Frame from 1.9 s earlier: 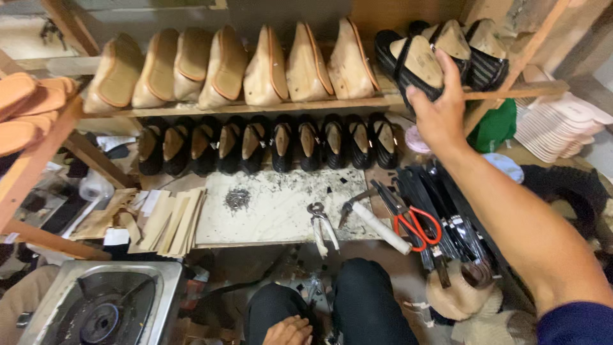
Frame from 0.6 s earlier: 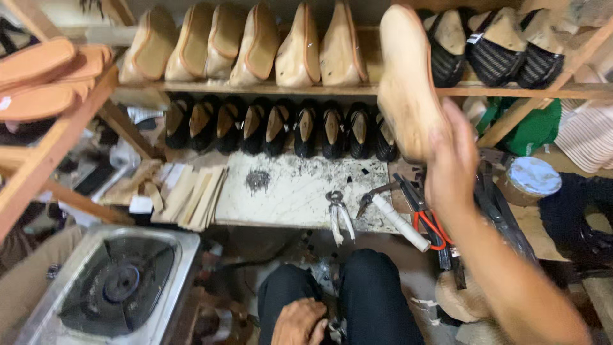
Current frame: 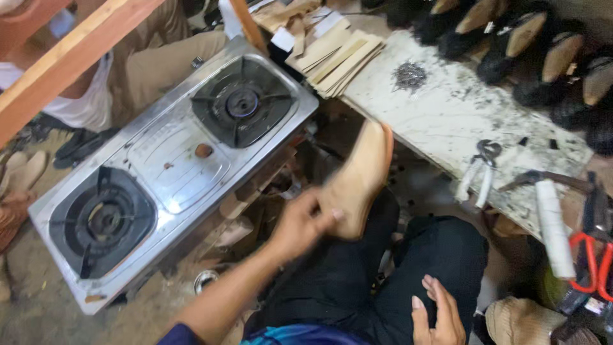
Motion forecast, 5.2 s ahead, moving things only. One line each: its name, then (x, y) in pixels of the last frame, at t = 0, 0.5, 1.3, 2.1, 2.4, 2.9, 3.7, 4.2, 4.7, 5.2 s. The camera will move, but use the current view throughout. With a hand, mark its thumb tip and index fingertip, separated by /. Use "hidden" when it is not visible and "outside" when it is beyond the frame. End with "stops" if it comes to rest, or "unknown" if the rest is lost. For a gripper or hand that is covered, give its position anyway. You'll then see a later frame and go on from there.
wooden shoe last: (358, 180) (261, 46) (257, 171) (375, 263) (389, 255) (388, 258) (411, 272) (405, 270) (402, 275) (401, 269)
black mesh shoe upper: hidden hidden hidden hidden hidden hidden outside (391, 276) (386, 264) (388, 255)
left hand: (339, 214)/(334, 199) (259, 63)/(241, 55) (235, 193)/(225, 185) (339, 237)/(341, 217) (345, 220)/(346, 208) (354, 229)/(353, 213) (375, 260)/(373, 220) (347, 251)/(356, 241) (348, 222)/(347, 224) (350, 214)/(345, 215)
right hand: (413, 294)/(433, 271) (405, 290)/(413, 274) (386, 293)/(395, 276) (405, 329)/(405, 278) (441, 288)/(460, 269) outside outside outside (448, 328)/(468, 309) (443, 319)/(463, 305)

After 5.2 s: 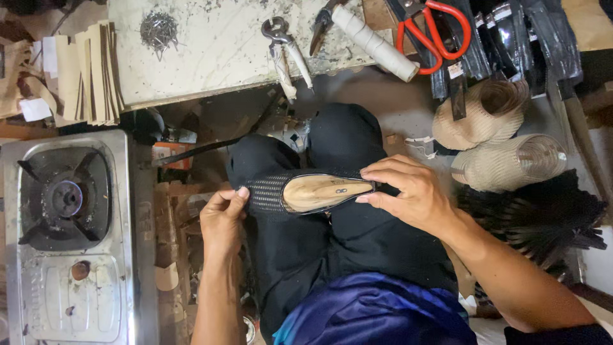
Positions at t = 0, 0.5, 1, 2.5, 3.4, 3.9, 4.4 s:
wooden shoe last: (311, 193) (323, 200) (310, 226) (317, 226) (326, 224) (332, 212) (344, 205)
black mesh shoe upper: (292, 194) (299, 206) (306, 215) (317, 209) (326, 206) (327, 198) (330, 195)
left hand: (244, 190)/(242, 194) (244, 209)/(241, 213) (229, 243)/(230, 245) (245, 240)/(247, 240) (241, 240)/(246, 242) (244, 236)/(244, 238) (256, 228)/(257, 231)
right hand: (364, 201)/(366, 175) (378, 202)/(375, 173) (373, 228)/(369, 187) (409, 200)/(388, 189) (421, 192)/(414, 188) (411, 225)/(400, 174) (417, 201)/(398, 170)

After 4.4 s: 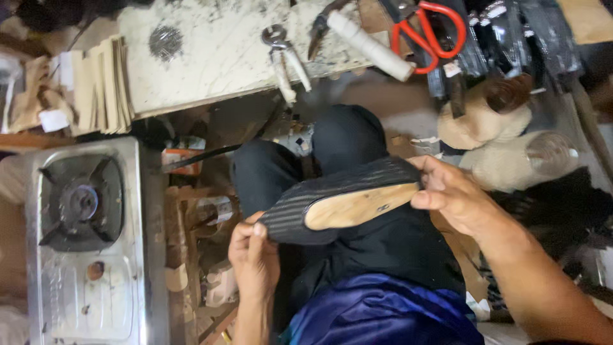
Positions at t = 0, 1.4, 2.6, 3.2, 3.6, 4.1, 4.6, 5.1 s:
wooden shoe last: (345, 204) (346, 195) (326, 243) (316, 230) (309, 230) (323, 236) (342, 250) (332, 244)
black mesh shoe upper: (330, 195) (324, 202) (326, 237) (322, 226) (316, 226) (328, 233) (342, 245) (335, 239)
white-handled pincers: (284, 61) (284, 61) (284, 61) (284, 61) (288, 54) (375, 212) (388, 241) (356, 230)
left hand: (259, 229)/(260, 232) (271, 211)/(272, 216) (302, 234)/(301, 189) (296, 204)/(299, 189) (294, 209)/(292, 183) (319, 216)/(312, 186) (345, 232)/(343, 205) (330, 228)/(330, 188)
right hand: (416, 198)/(398, 169) (412, 185)/(407, 157) (328, 233)/(321, 202) (273, 93)/(280, 53) (278, 50)/(267, 6) (385, 225)/(395, 226) (373, 246)/(398, 255) (352, 234)/(361, 222)

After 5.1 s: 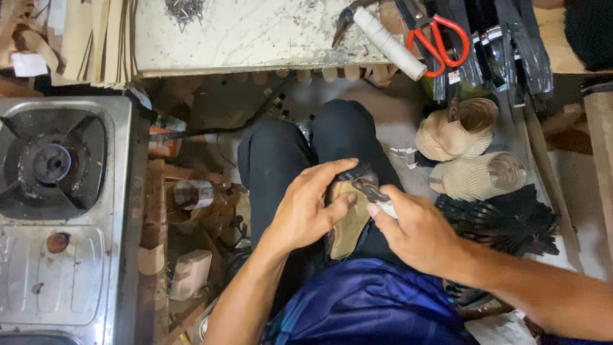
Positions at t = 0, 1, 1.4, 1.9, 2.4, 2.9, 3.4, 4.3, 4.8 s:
wooden shoe last: (349, 216) (345, 220) (346, 216) (328, 212) (322, 169) (310, 185) (336, 241) (358, 250) (360, 258)
black mesh shoe upper: (352, 211) (349, 215) (348, 212) (332, 208) (312, 182) (305, 187) (333, 225) (356, 227) (357, 241)
white-handled pincers: (380, 199) (386, 213) (425, 231) (386, 255) (413, 240) stops
left hand: (348, 201)/(352, 162) (341, 189)/(347, 170) (335, 203)/(339, 165) (314, 191)/(310, 155) (233, 179)/(235, 132) (276, 190)/(276, 168) (316, 233)/(315, 196) (320, 220)/(319, 222) (332, 218)/(379, 214)
right hand: (369, 207)/(375, 199) (383, 222)/(391, 233) (391, 229)/(386, 211) (393, 257)/(398, 245) (382, 203)/(369, 177) (355, 221)/(363, 195) (380, 266)/(374, 226) (395, 216)/(394, 210) (397, 221)/(393, 218)

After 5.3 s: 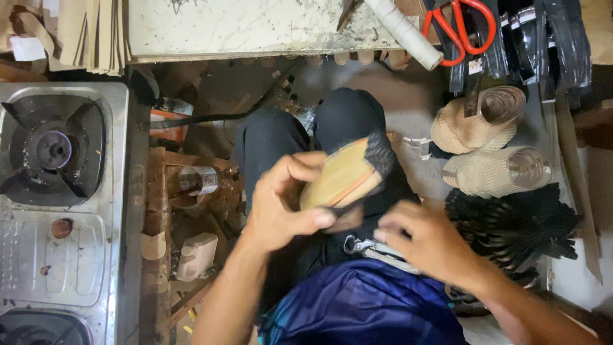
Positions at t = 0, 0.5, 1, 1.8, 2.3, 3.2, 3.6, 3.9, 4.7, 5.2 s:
wooden shoe last: (343, 177) (318, 171) (311, 181) (308, 185) (308, 178) (311, 180) (313, 185) (313, 185) (316, 173) (313, 174)
black mesh shoe upper: (354, 177) (317, 167) (303, 178) (298, 182) (298, 175) (304, 177) (307, 182) (306, 183) (309, 166) (305, 168)
white-handled pincers: (378, 252) (389, 201) (382, 176) (391, 171) (371, 167) (410, 179) (398, 180) (398, 173) stops
left hand: (333, 222)/(318, 180) (350, 187)/(341, 162) (348, 189)/(343, 177) (350, 190)/(343, 179) (345, 179)/(340, 170) (345, 195)/(347, 178) (353, 199)/(353, 179) (352, 199)/(353, 179) (345, 191)/(345, 183) (339, 193)/(343, 180)
right hand: (377, 238)/(383, 224) (391, 224)/(391, 201) (384, 184)/(386, 179) (385, 181)/(389, 174) (365, 177)/(362, 153) (400, 202)/(392, 181) (397, 189)/(384, 186) (396, 183)/(397, 186) (399, 185)/(409, 184) (397, 181)/(400, 180)

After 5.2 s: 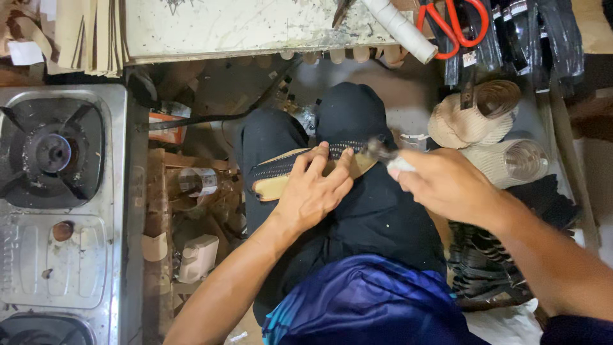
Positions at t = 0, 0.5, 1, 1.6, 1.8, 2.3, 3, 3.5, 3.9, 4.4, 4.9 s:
wooden shoe last: (312, 170) (313, 168) (310, 176) (316, 147) (311, 151) (320, 159) (314, 157) (314, 151) stops
black mesh shoe upper: (305, 164) (307, 161) (302, 184) (317, 145) (311, 149) (329, 164) (322, 157) (321, 149) (327, 150) (322, 149) (322, 149)
white-handled pincers: (395, 161) (376, 170) (402, 169) (340, 206) (324, 212) (338, 224) (322, 207) (337, 205) (343, 202) (340, 206) (327, 199)
left hand: (339, 187)/(343, 174) (341, 189)/(344, 177) (364, 188)/(364, 153) (275, 189)/(263, 167) (281, 198)/(268, 174) (300, 215)/(296, 203) (291, 206)/(282, 186) (297, 191)/(293, 164) (308, 200)/(303, 172) (299, 194)/(294, 167) (298, 194)/(293, 167)
right hand: (396, 173)/(399, 172) (384, 170)/(389, 169) (392, 175)/(391, 181) (338, 209)/(334, 215) (324, 220)/(315, 218) (340, 236)/(329, 223) (330, 223)/(324, 199) (333, 216)/(324, 204) (344, 216)/(336, 195) (340, 217)/(333, 203) (331, 208)/(321, 183)

